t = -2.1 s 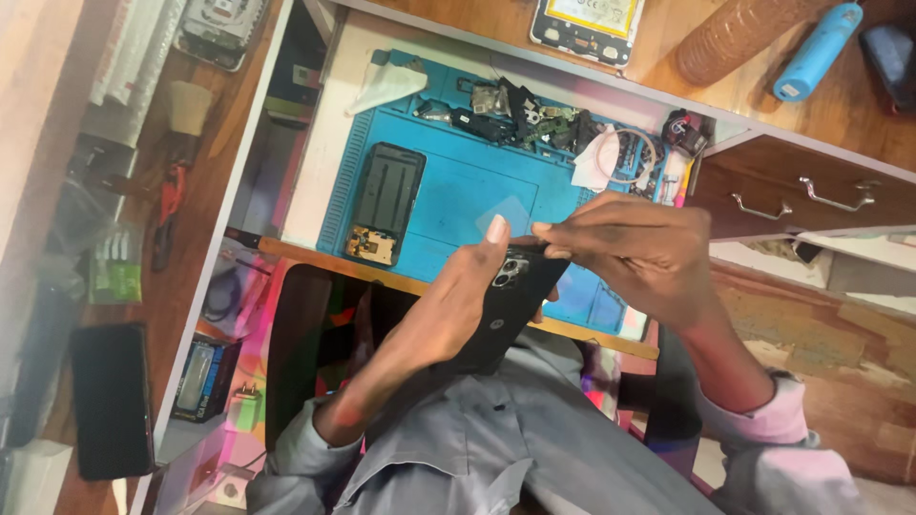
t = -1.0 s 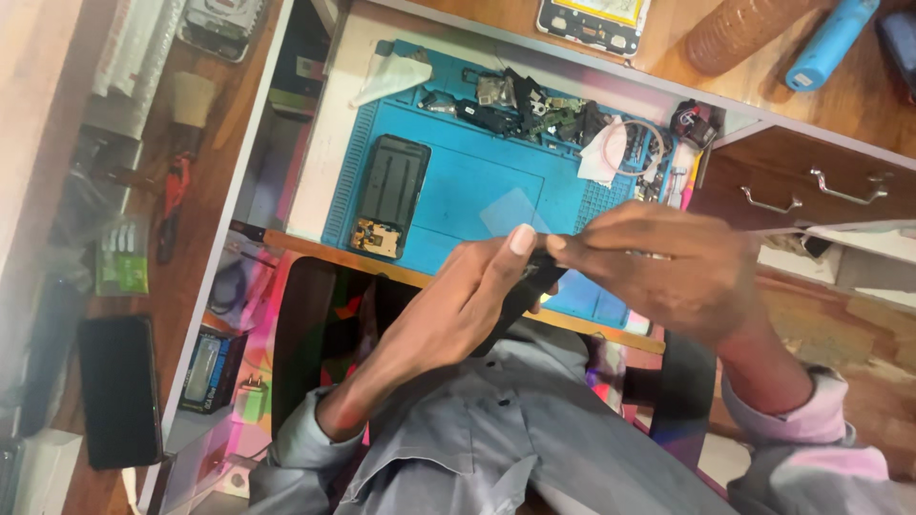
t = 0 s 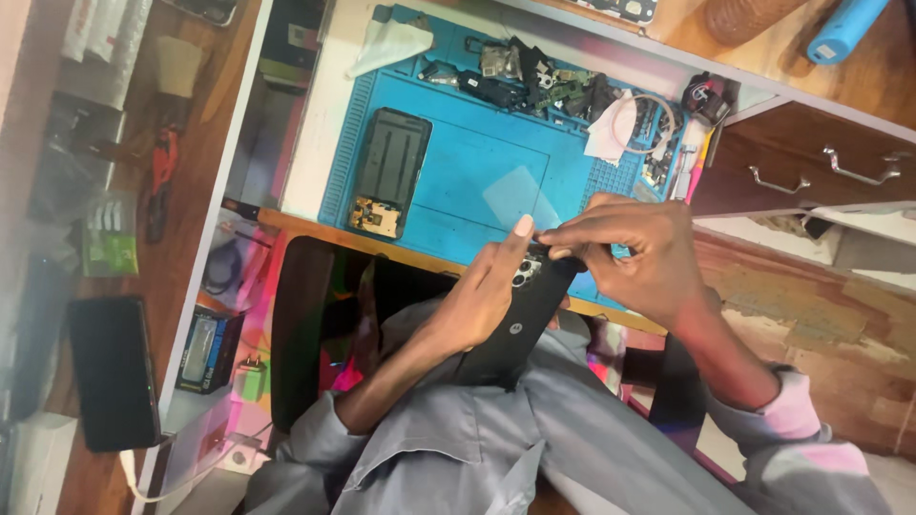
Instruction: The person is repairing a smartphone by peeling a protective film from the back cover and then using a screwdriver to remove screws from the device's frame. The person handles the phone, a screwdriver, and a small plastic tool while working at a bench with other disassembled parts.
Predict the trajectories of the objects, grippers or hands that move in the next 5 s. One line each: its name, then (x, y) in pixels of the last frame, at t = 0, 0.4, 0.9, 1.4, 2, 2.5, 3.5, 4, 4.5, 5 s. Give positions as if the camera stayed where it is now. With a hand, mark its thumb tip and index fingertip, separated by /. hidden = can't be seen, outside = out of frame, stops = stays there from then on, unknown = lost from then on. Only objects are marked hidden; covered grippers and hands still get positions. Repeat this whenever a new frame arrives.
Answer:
small flat pry tool: (538, 243) (549, 243) (540, 258) (539, 264) (557, 259) (548, 265) (541, 259) (538, 261) (541, 264) (544, 257)
left hand: (512, 274)/(530, 219) (501, 226)/(558, 276) (515, 249)/(543, 297) (512, 240)/(563, 297) (520, 234)/(567, 327) (530, 240)/(563, 312) (518, 236)/(561, 294) (512, 237)/(555, 296) (517, 239)/(558, 299) (518, 231)/(561, 289)
right hand: (585, 243)/(548, 235) (566, 250)/(555, 220) (560, 262)/(549, 247) (569, 260)/(554, 252) (575, 264)/(566, 242) (586, 255)/(563, 249) (568, 259)/(557, 250) (564, 266)/(544, 252) (569, 274)/(550, 261) (574, 263)/(553, 253)

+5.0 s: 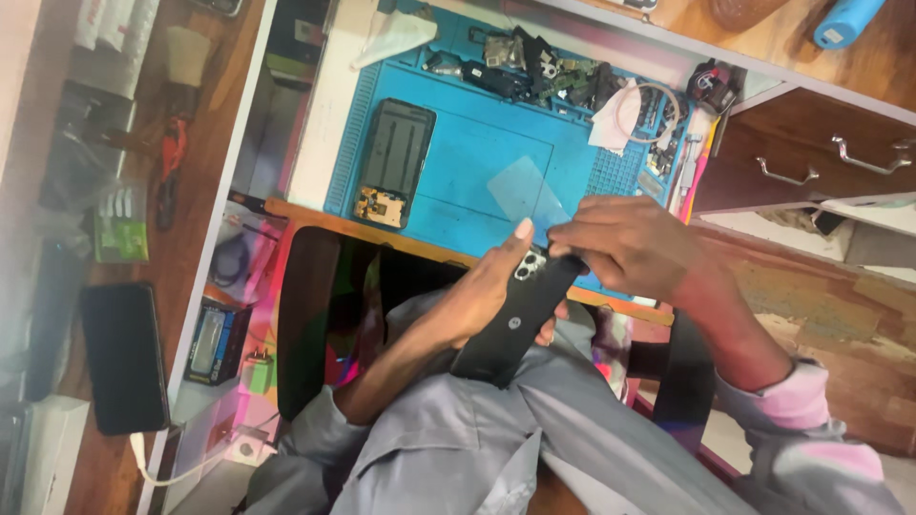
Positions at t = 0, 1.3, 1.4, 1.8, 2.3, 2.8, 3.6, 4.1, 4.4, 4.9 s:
black smartphone body with yellow-edged battery: (515, 312) (512, 320) (515, 320) (519, 322) (514, 320) (516, 319) (506, 303) (501, 301) (497, 298) (498, 307)
black phone back cover: (520, 315) (514, 323) (517, 323) (522, 325) (516, 323) (519, 322) (509, 306) (504, 304) (502, 301) (501, 310)
small flat pry tool: (548, 246) (544, 256) (544, 252) (550, 252) (542, 247) (545, 249) (530, 238) (530, 241) hidden hidden
left hand: (521, 220)/(566, 279) (517, 228)/(560, 285) (525, 234)/(567, 286) (535, 235)/(570, 300) (525, 230)/(564, 281) (532, 234)/(569, 286) (509, 214)/(556, 263) (494, 216)/(545, 259) (487, 213)/(544, 253) (500, 223)/(548, 242)
right hand: (578, 252)/(557, 242) (567, 264)/(553, 257) (572, 263)/(559, 263) (573, 265)/(578, 265) (575, 259)/(556, 257) (563, 255)/(575, 262) (548, 242)/(541, 236) (549, 255)/(539, 234) (552, 258)/(538, 238) (560, 245)/(555, 225)

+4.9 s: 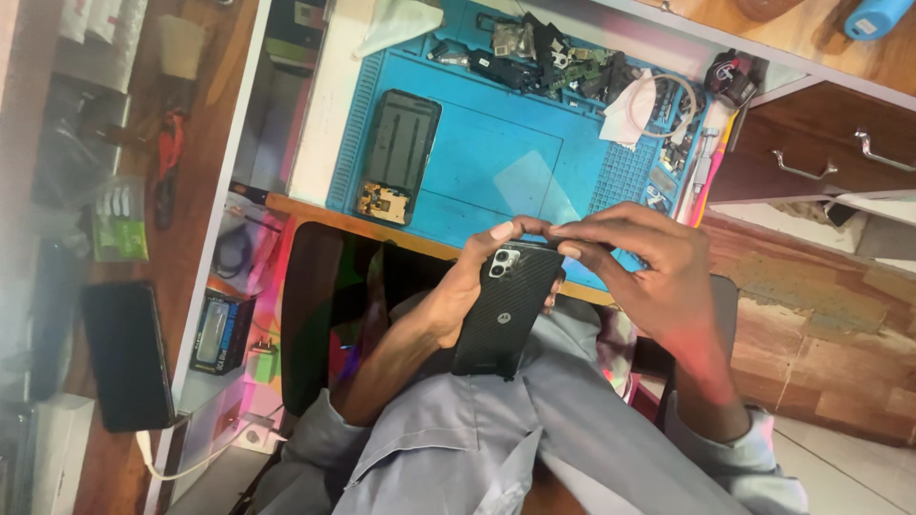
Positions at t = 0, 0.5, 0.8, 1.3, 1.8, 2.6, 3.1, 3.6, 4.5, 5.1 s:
black smartphone body with yellow-edged battery: (504, 306) (508, 311) (507, 309) (502, 305) (506, 304) (509, 305) (508, 304) (513, 295) (503, 249) (500, 233)
black phone back cover: (507, 309) (513, 313) (513, 312) (514, 310) (516, 310) (519, 310) (520, 308) (521, 300) (522, 261) (546, 278)
left hand: (507, 221)/(555, 239) (514, 224)/(557, 236) (511, 219)/(557, 239) (510, 223)/(549, 241) (513, 222)/(556, 245) (518, 221)/(563, 238) (517, 213)/(556, 240) (507, 214)/(561, 226) (483, 194)/(549, 173) (483, 222)/(545, 181)
right hand: (569, 245)/(564, 225) (560, 254)/(550, 229) (552, 253)/(542, 232) (534, 262)/(543, 232) (542, 252)/(536, 231) (552, 254)/(541, 236) (541, 254)/(537, 235) (566, 231)/(556, 214) (565, 232)/(569, 201) (511, 283)/(520, 266)

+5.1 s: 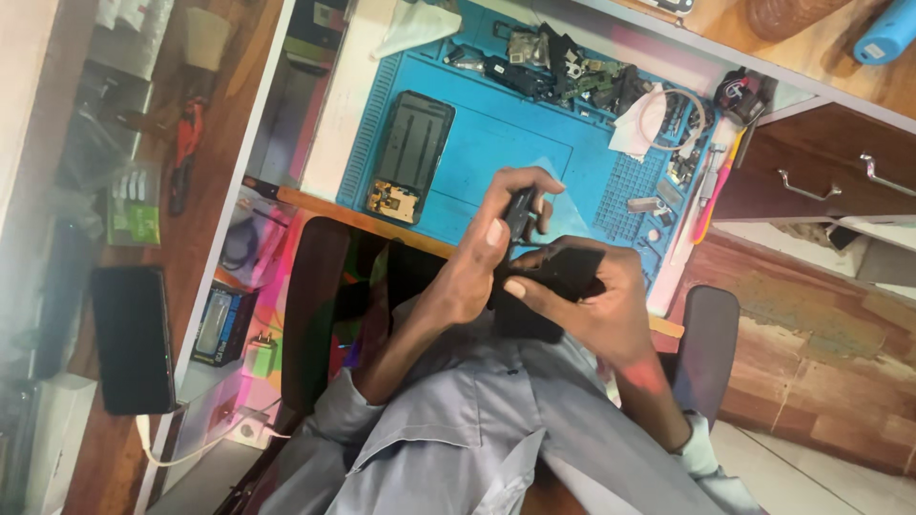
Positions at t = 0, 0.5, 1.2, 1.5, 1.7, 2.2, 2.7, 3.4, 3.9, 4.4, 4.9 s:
black smartphone body with yellow-edged battery: (510, 236) (477, 222) (479, 256) (467, 262) (469, 257) (473, 256) (476, 262) (436, 177) (436, 145) (497, 184) (553, 220)
black phone back cover: (551, 283) (634, 377) (546, 224) (534, 262) (529, 257) (539, 253) (535, 270) (499, 161) (506, 160) (525, 166) (525, 166)
clear plastic film: (560, 207) (560, 207) (560, 207) (560, 207) (560, 207) (560, 207) (560, 207) (550, 199) (668, 255) (712, 257) (714, 263)
left hand: (494, 224)/(555, 188) (394, 160)/(468, 149) (515, 198)/(518, 202) (514, 195)/(514, 213) (522, 204)/(520, 211) (528, 212)/(527, 210) (525, 210)/(530, 214) (492, 103)/(482, 121) (504, 114)/(487, 98) (543, 150)/(525, 94) (614, 261)/(635, 263)
right hand: (516, 287)/(526, 271) (569, 331)/(582, 307) (530, 258)/(577, 162) (566, 233)/(555, 219) (560, 229)/(551, 216) (549, 223)/(556, 218) (544, 220)/(544, 225) (536, 219)/(578, 189) (641, 229)/(669, 214) (690, 246)/(712, 244) (699, 253)/(692, 254)

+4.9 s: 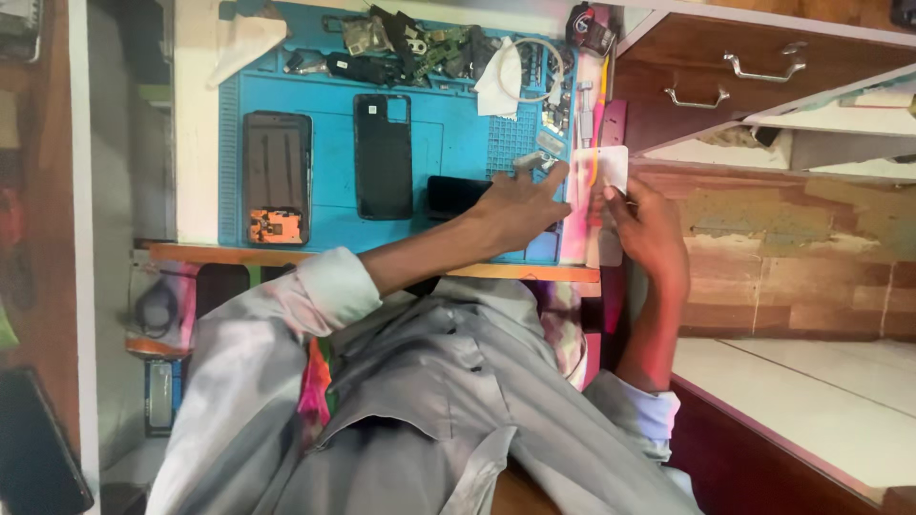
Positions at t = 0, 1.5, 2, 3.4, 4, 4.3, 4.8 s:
black smartphone body with yellow-edged battery: (465, 197) (443, 197) (451, 171) stops
left hand: (533, 221)/(554, 217) (470, 133)/(494, 106) (405, 104)/(395, 70) (447, 175)/(423, 119) (443, 178)/(426, 126) (445, 178)/(429, 125) (447, 174)/(421, 114)
right hand: (608, 190)/(605, 193) (594, 184)/(595, 163) (480, 196)/(473, 195) (481, 194)/(488, 178) (544, 173)/(548, 153) (583, 104)/(597, 94) (584, 93)/(596, 96)

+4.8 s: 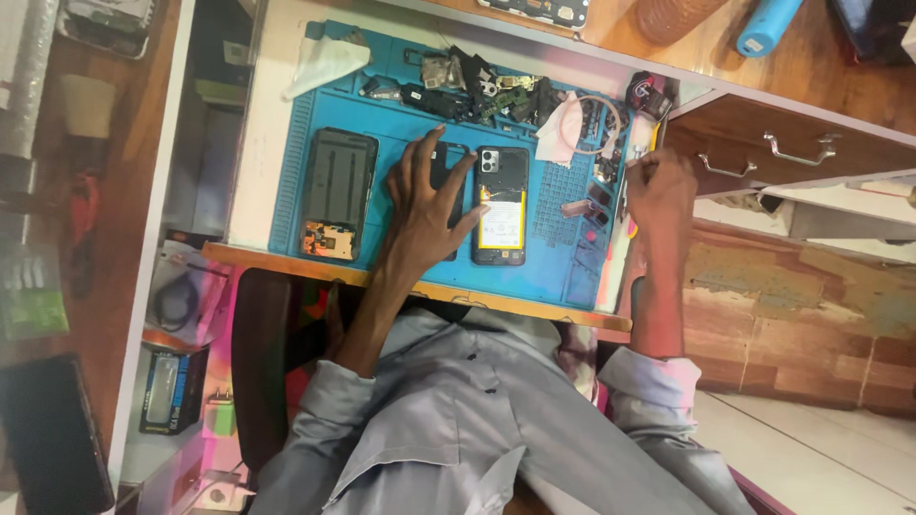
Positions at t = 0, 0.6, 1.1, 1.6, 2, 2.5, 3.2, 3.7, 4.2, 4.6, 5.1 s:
black smartphone body with yellow-edged battery: (501, 206) (501, 206) (511, 213) (526, 228) (533, 233) (514, 228) (518, 204) (499, 205) stops
silver precision screwdriver: (631, 172) (548, 228) (551, 231) (585, 268) (592, 286) (577, 264) (566, 223) (543, 232) (577, 197) (564, 164) (553, 184)
left hand: (490, 208)/(477, 149) (491, 160)/(488, 135) (489, 159)/(495, 149) (486, 174)/(498, 132) (490, 182)/(502, 139) (482, 172)/(490, 134) (433, 201)/(420, 171) (420, 232)/(421, 183) (446, 230)/(455, 195) (501, 247)/(505, 204) (501, 246)/(507, 201)
right hand: (629, 149)/(639, 153) (506, 250)/(543, 219) (490, 262)/(534, 241) (502, 314)/(560, 285) (508, 315)/(575, 296) (491, 307)/(552, 280) (503, 243)/(550, 229) (493, 242)/(535, 233) (555, 214)/(571, 176) (551, 159)/(596, 119) (521, 186)/(533, 164)

